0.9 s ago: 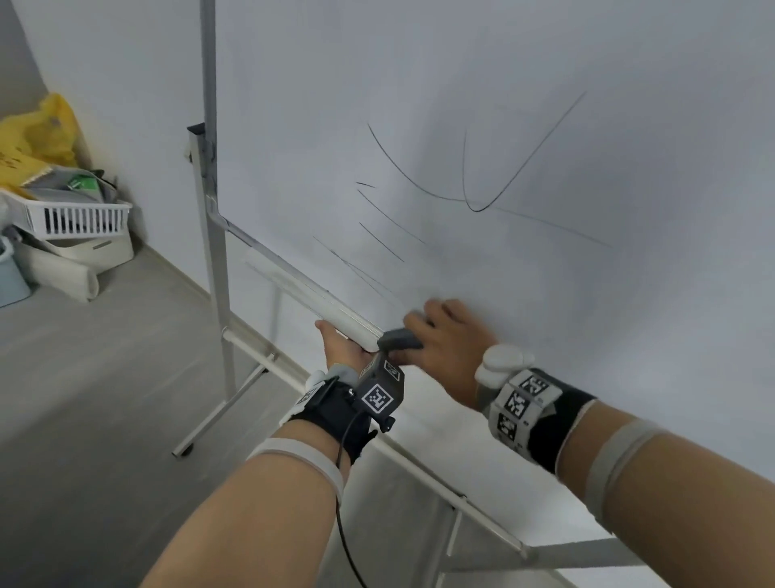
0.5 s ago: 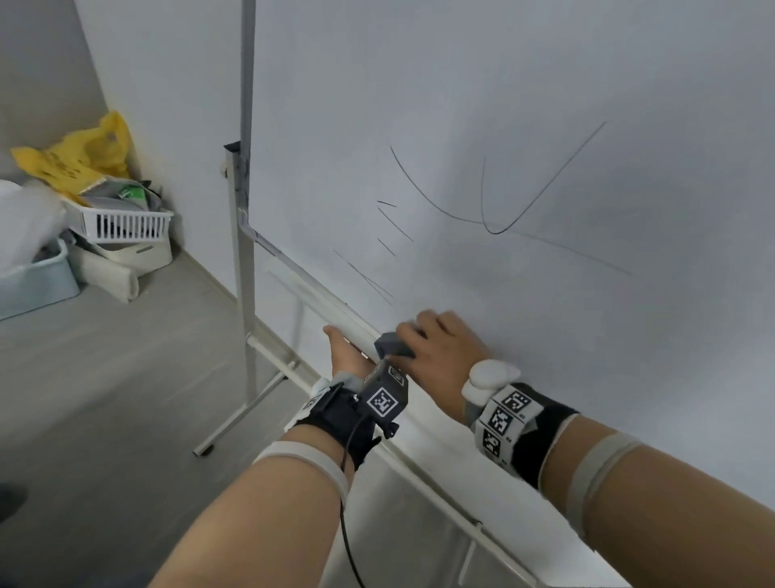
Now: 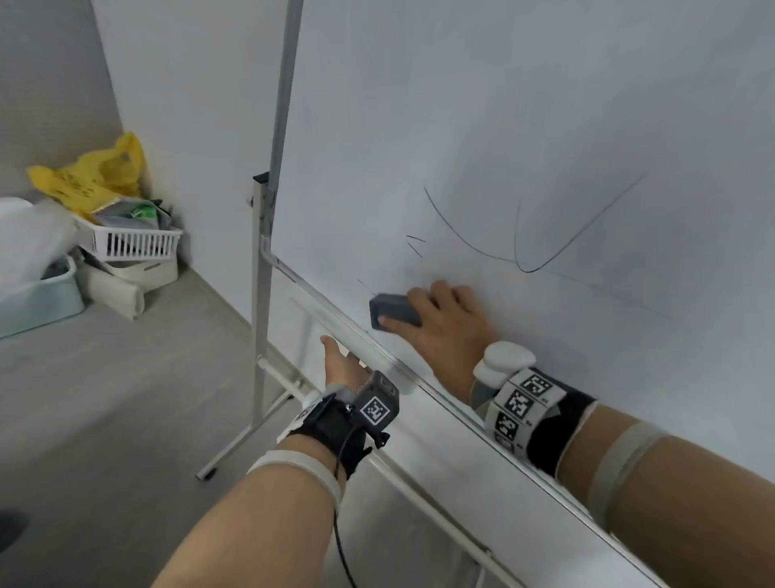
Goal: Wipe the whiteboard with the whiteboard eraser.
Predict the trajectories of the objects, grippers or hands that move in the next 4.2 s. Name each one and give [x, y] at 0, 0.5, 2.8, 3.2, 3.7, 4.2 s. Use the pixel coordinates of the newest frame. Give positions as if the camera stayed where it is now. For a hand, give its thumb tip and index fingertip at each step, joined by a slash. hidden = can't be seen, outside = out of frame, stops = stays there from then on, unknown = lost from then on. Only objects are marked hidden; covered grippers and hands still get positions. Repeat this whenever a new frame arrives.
dark grey whiteboard eraser: [401, 313] [387, 264] [485, 169] [580, 142] [572, 176] [606, 191]
left hand: [325, 329]/[369, 343] [313, 307]/[359, 320] [326, 114]/[323, 155] outside outside outside
right hand: [431, 343]/[393, 317] [414, 297]/[377, 259] [520, 225]/[477, 155] [588, 222]/[573, 121] [582, 247]/[559, 156] [603, 243]/[588, 170]

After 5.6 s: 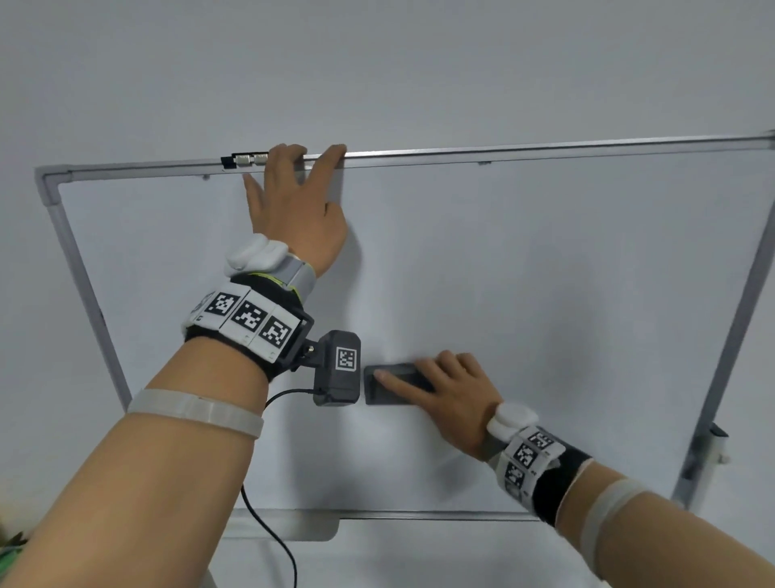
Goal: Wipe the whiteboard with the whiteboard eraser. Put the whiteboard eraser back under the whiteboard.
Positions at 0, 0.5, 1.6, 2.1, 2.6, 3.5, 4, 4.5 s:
dark grey whiteboard eraser: [400, 383] [344, 409] [210, 351] [242, 509] [298, 529] [275, 543] [270, 546] [277, 549]
left hand: [320, 210]/[337, 150] [281, 210]/[313, 150] [114, 230]/[141, 160] [126, 276]/[120, 189] [246, 495]/[239, 496] [232, 522]/[239, 572] [249, 571]/[267, 563] [279, 587]/[278, 583]
right hand: [442, 397]/[385, 362] [374, 411]/[327, 406] [239, 370]/[187, 352] [284, 525]/[238, 510] [306, 547]/[311, 523] [300, 564]/[301, 531] [299, 564]/[320, 552] [346, 562]/[352, 569]

